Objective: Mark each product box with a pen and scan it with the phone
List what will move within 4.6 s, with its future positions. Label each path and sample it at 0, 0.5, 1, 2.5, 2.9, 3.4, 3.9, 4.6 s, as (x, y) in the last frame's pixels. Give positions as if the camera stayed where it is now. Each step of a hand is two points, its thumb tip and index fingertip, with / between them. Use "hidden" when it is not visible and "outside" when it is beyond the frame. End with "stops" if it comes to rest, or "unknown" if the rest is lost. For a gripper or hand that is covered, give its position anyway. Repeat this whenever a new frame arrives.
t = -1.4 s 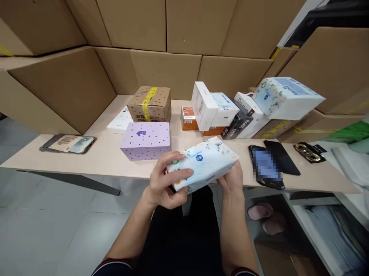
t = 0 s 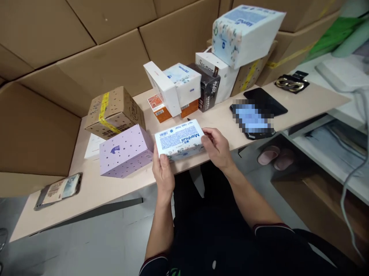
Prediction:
small white and blue floral tissue pack: (180, 141) (182, 138) (180, 140) (184, 140) (185, 139) (191, 136) stops
black and clear pen: (189, 120) (189, 120) (189, 120) (206, 119) (202, 119) (244, 113) (213, 126) (210, 124)
left hand: (163, 154)/(157, 141) (174, 159)/(153, 147) (175, 159)/(160, 145) (184, 148)/(182, 140) (184, 148)/(182, 140) (183, 149)/(182, 141) (181, 147)/(180, 140) (181, 150)/(176, 139)
right hand: (202, 136)/(199, 131) (209, 142)/(206, 137) (199, 134)/(194, 127) (187, 122)/(192, 128) (186, 123)/(191, 128) (226, 107)/(221, 109) (215, 131)/(207, 123) (234, 128)/(254, 114)

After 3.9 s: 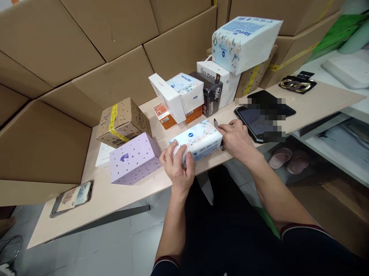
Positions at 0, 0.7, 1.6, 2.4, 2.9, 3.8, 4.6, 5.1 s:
small white and blue floral tissue pack: (196, 142) (196, 142) (187, 146) (188, 144) (188, 144) (195, 142) (202, 152) (207, 151)
phone in rugged black case: (259, 123) (253, 122) (202, 150) (200, 149) (201, 147) (243, 125) stops
left hand: (188, 153)/(186, 147) (188, 156)/(183, 146) (186, 157)/(186, 147) (186, 157)/(186, 147) (186, 158)/(184, 147) (193, 156)/(167, 140) (197, 168)/(168, 148) (184, 170)/(162, 148)
right hand: (221, 136)/(212, 129) (241, 132)/(261, 117) (201, 162)/(212, 141) (199, 163)/(208, 143) (200, 161)/(209, 141) (236, 134)/(250, 118) (212, 163)/(211, 125) (222, 163)/(219, 130)

